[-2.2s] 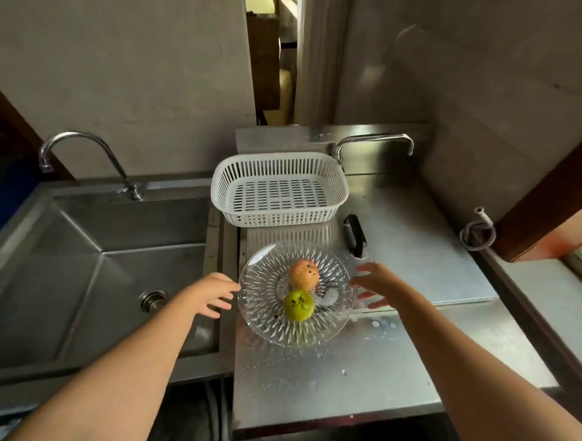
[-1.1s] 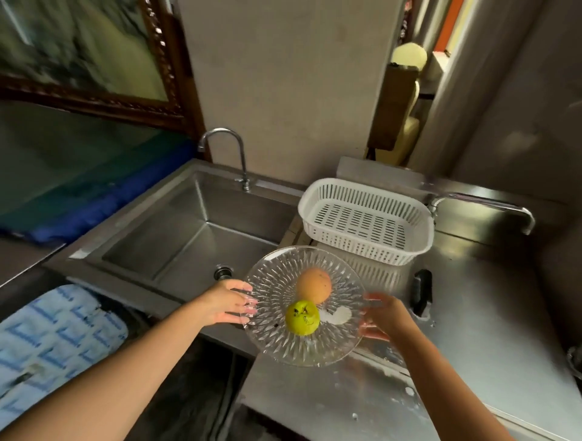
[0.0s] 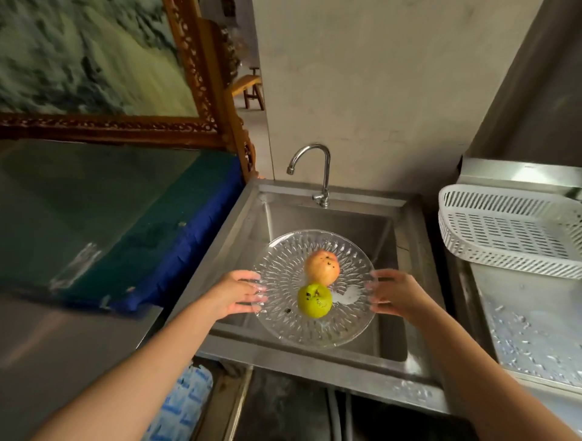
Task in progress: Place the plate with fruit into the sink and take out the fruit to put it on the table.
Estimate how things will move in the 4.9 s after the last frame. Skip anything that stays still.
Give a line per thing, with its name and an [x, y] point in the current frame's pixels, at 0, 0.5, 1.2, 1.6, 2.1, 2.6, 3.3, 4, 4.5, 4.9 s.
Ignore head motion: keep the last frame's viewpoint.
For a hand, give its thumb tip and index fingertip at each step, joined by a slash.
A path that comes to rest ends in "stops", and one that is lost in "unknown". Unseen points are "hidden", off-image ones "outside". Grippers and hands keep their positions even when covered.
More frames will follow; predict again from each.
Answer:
clear glass plate: [315, 288] [304, 262] [308, 293] [307, 302] [303, 292] stops
red-yellow apple: [322, 268] [311, 248] [313, 287] [313, 296] [313, 291] [315, 292] [247, 198] [140, 208] [150, 226] [149, 227]
green apple: [315, 300] [302, 272] [305, 302] [306, 311] [305, 303] [304, 302] [226, 210] [96, 223] [115, 238] [110, 234]
left hand: [257, 290]/[262, 279] [259, 262]/[263, 254] [277, 291]/[282, 286] [280, 301]/[283, 295] [302, 314]/[305, 292] [309, 309]/[306, 296] [225, 220]/[219, 206] [104, 229]/[92, 221] [124, 243]/[108, 235] [120, 241]/[92, 231]
right hand: [373, 296]/[368, 279] [347, 270]/[346, 255] [331, 304]/[335, 294] [333, 314]/[334, 305] [320, 301]/[322, 284] [315, 301]/[317, 285] [244, 207]/[244, 187] [135, 212]/[138, 196] [144, 230]/[148, 213] [162, 226]/[167, 205]

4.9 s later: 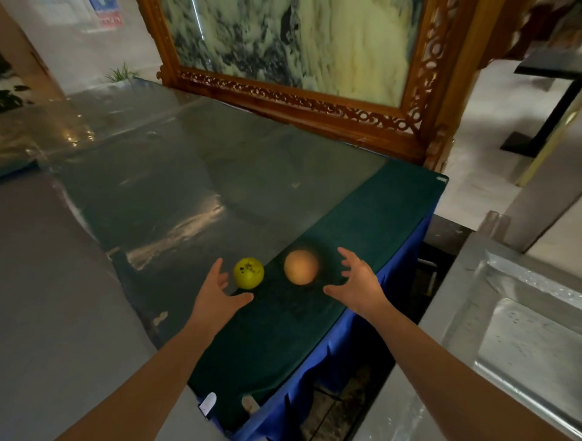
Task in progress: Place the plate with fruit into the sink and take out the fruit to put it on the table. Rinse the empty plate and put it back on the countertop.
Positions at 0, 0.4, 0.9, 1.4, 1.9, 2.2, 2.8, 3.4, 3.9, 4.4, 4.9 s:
clear glass plate: outside outside outside outside outside outside outside [567, 395] outside outside outside
left hand: [259, 296]/[228, 256] [464, 373]/[447, 327] outside outside outside/[506, 425] [526, 435]/[520, 410] [557, 424]/[537, 397] [535, 349]/[541, 342] [544, 421]/[540, 399] [515, 420]/[517, 403] [526, 418]/[534, 401]
right hand: [326, 289]/[342, 248] [505, 382]/[509, 350] outside outside outside outside outside outside outside outside outside

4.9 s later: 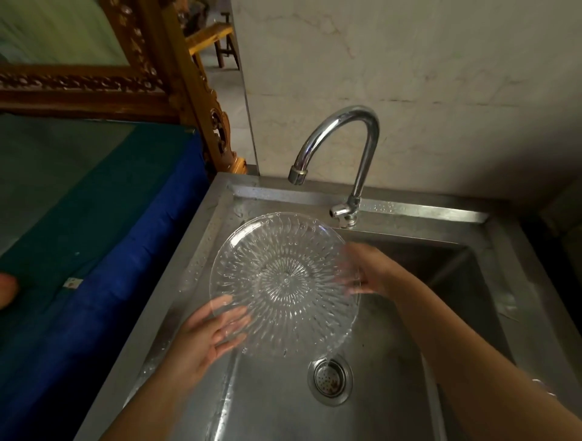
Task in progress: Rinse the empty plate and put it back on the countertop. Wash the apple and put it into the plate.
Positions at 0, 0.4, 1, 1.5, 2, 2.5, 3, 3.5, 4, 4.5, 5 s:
clear glass plate: [286, 284] [322, 293] [543, 223] hidden outside outside outside outside outside hidden hidden
left hand: [231, 314]/[237, 296] [251, 321]/[260, 301] [329, 237]/[355, 205] [476, 102]/outside [446, 297]/[493, 286] outside outside outside outside outside [201, 375]/[204, 331]
right hand: [335, 247]/[331, 259] [394, 297]/[388, 271] outside unknown

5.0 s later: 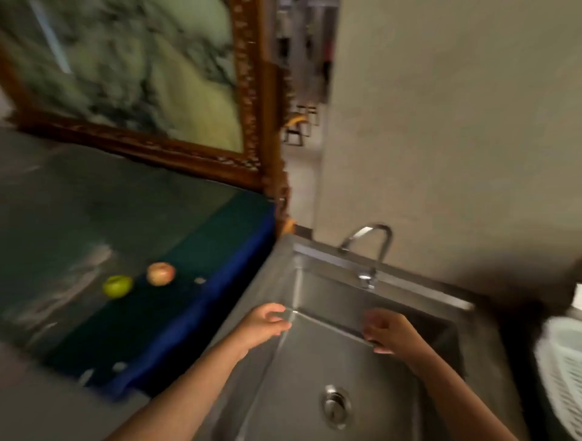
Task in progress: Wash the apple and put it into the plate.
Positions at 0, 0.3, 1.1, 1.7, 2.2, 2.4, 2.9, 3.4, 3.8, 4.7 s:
red-yellow apple: [161, 274] [161, 274] [155, 275] [204, 262] [315, 309] [322, 300] [324, 285] [326, 281] stops
chrome faucet handle: [366, 278] [366, 278] [366, 278] [366, 278] [366, 278] [366, 278] [358, 271] stops
left hand: [289, 324]/[287, 311] [165, 320]/[157, 309] [160, 283]/[145, 269] [208, 275]/[202, 258] [317, 322]/[312, 302] [327, 312]/[319, 296] [329, 297]/[320, 279] [325, 279]/[323, 272] [321, 275]/[320, 267] [323, 283]/[324, 273]
right hand: [362, 330]/[361, 315] [241, 299]/[248, 281] [161, 271]/[164, 259] [214, 268]/[215, 254] [363, 308]/[361, 308] [365, 293]/[360, 294] [360, 273]/[353, 275] [332, 283]/[330, 279] [326, 284]/[332, 265] [355, 269]/[354, 274]

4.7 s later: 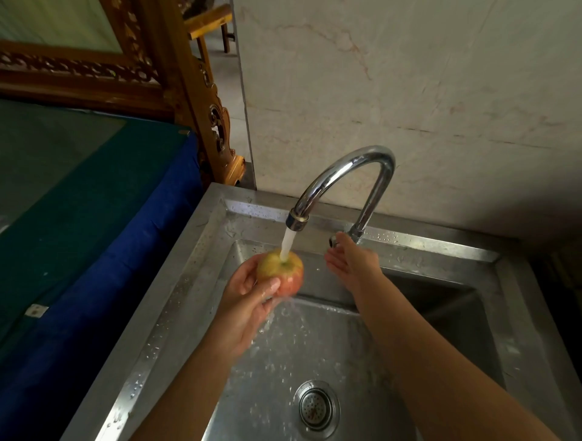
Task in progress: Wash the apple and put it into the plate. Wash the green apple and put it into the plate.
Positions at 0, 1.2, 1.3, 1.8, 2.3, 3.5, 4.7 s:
red-yellow apple: [280, 273] [388, 420] outside hidden hidden hidden hidden
left hand: [278, 284]/[279, 257] [369, 434]/[361, 347] outside/[391, 381] unknown
right hand: [333, 237]/[333, 247] outside/[397, 358] outside/[433, 404] unknown

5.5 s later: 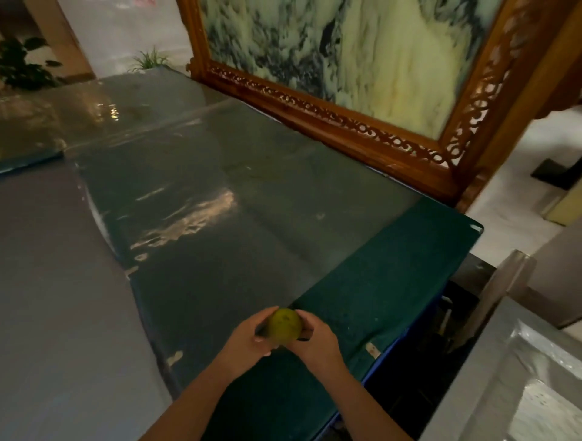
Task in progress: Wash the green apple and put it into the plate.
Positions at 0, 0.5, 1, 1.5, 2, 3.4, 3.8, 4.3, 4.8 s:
green apple: [284, 326] outside outside outside outside outside outside outside outside
left hand: [279, 341]/[278, 307] outside/[513, 415] outside outside outside outside outside outside outside
right hand: [280, 341]/[288, 314] outside/[532, 431] outside outside outside outside outside outside outside

